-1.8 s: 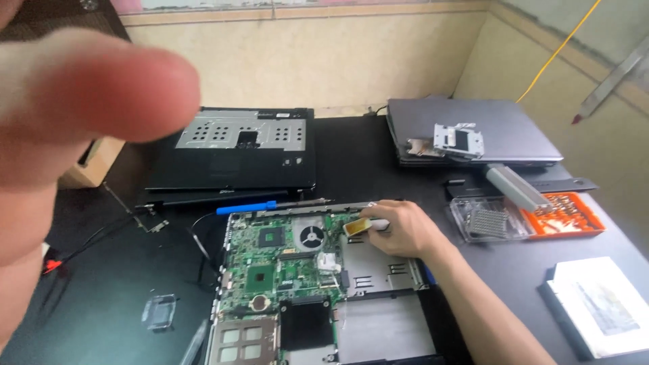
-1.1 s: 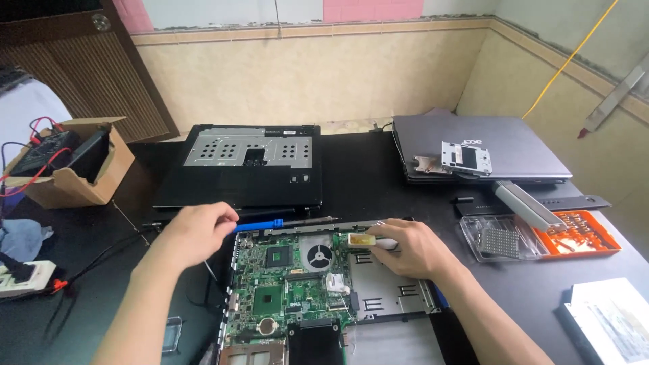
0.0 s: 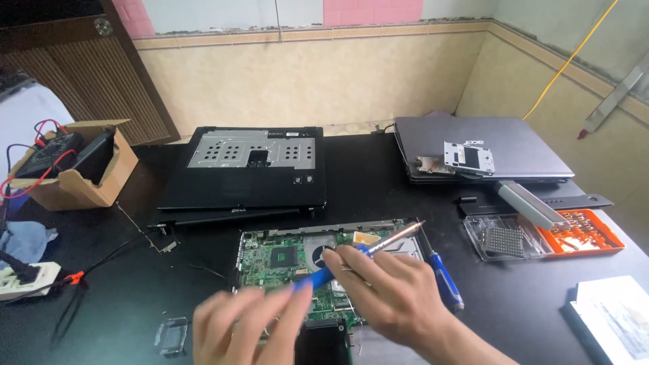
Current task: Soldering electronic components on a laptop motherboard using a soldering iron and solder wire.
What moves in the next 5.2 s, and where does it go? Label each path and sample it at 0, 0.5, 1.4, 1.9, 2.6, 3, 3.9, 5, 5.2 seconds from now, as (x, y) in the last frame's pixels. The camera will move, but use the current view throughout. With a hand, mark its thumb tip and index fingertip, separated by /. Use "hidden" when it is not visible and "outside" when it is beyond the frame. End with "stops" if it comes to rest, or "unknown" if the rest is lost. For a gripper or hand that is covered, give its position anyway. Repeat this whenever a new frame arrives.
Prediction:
blue-handled soldering iron: (357, 258) (351, 254) (231, 211) (230, 208) (220, 204) (226, 209) (225, 208) (215, 208) (219, 207)
small white box of yellow flux: (366, 239) (366, 239) (366, 245) (360, 261) stops
piece of solder wire: hidden hidden hidden hidden (394, 263) (385, 219) (428, 198) hidden hidden
left hand: (321, 309)/(309, 282) (299, 277)/(305, 240) (185, 208)/(186, 213) (189, 214)/(201, 213) (179, 218)/(191, 207) (183, 218)/(194, 208) (183, 217)/(193, 208) (174, 216)/(183, 207) (181, 217)/(188, 209)
right hand: (349, 259)/(332, 251) (343, 262)/(317, 250) (368, 250)/(369, 240) (344, 313)/(376, 302) (377, 269)/(378, 278) (392, 244)/(390, 247) (428, 215)/(426, 217) unknown

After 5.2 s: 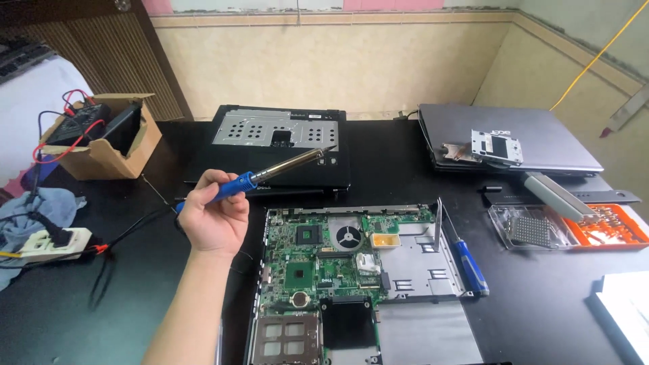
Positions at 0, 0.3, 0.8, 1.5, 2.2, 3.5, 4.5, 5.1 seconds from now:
blue-handled soldering iron: (251, 179) (251, 181) (255, 182) (265, 191) (264, 190) (275, 196) (281, 197) (283, 196)
small white box of yellow flux: (385, 240) (385, 240) (385, 240) (386, 240) (400, 249) stops
piece of solder wire: hidden hidden hidden (403, 252) (414, 268) (408, 202) (394, 208) (400, 210)
left hand: (216, 187)/(222, 180) (217, 187)/(222, 180) (219, 187)/(226, 181) (231, 195)/(241, 189) (225, 191)/(236, 184) (227, 188)/(242, 186) (231, 186)/(253, 188) (232, 183)/(257, 184)

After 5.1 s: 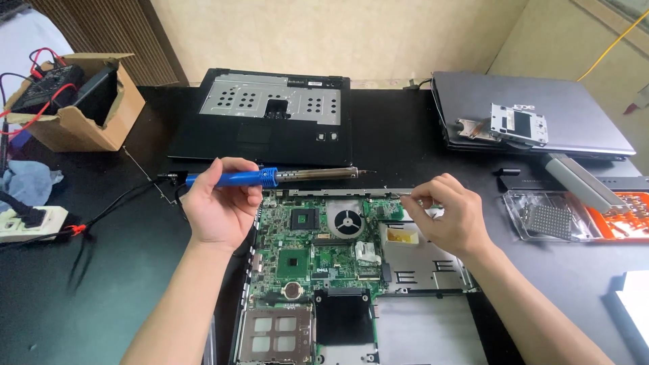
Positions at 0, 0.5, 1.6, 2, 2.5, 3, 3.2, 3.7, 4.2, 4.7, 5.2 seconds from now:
blue-handled soldering iron: (274, 176) (274, 166) (267, 173) (282, 185) stops
left hand: (214, 160)/(244, 162) (229, 162)/(250, 163) (214, 163)/(239, 164) (228, 173)/(253, 175) (232, 174)/(258, 174) stops
right hand: (410, 199)/(410, 201) (414, 195)/(416, 196) (427, 190)/(420, 199) (425, 195)/(420, 209) (422, 192)/(420, 206) (427, 189)/(421, 202) (427, 191)/(419, 202) (428, 191)/(417, 202) (420, 193)/(411, 203) (413, 197)/(408, 203) (408, 202)/(404, 203)

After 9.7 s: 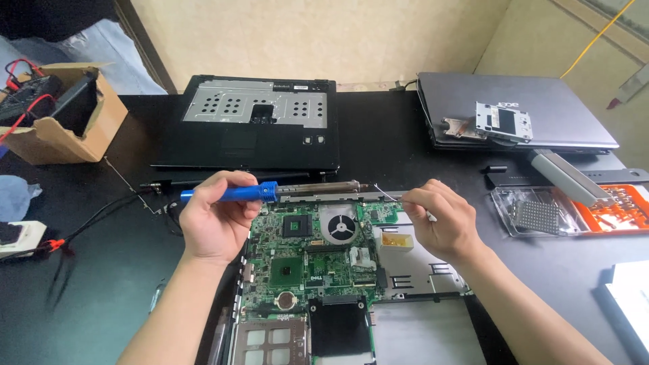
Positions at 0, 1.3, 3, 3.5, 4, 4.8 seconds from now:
piece of solder wire: (396, 200) (395, 196) hidden hidden hidden (396, 180)

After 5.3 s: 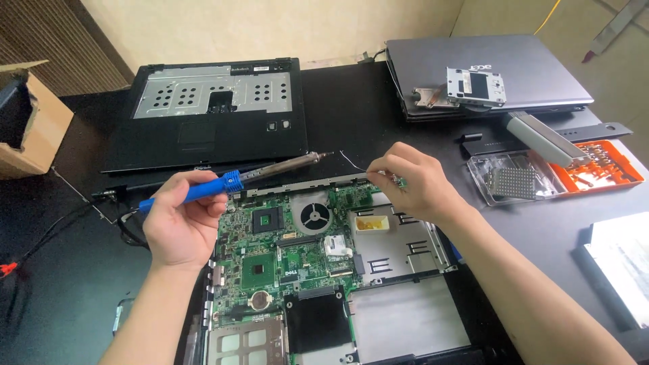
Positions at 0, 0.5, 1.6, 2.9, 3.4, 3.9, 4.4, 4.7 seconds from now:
blue-handled soldering iron: (238, 180) (254, 179) (252, 182) (260, 187) (263, 194) (257, 190) stops
left hand: (182, 184)/(212, 177) (200, 186)/(225, 175) (195, 184)/(222, 176) (207, 185)/(236, 179) (208, 187)/(240, 185) (197, 187)/(231, 184) stops

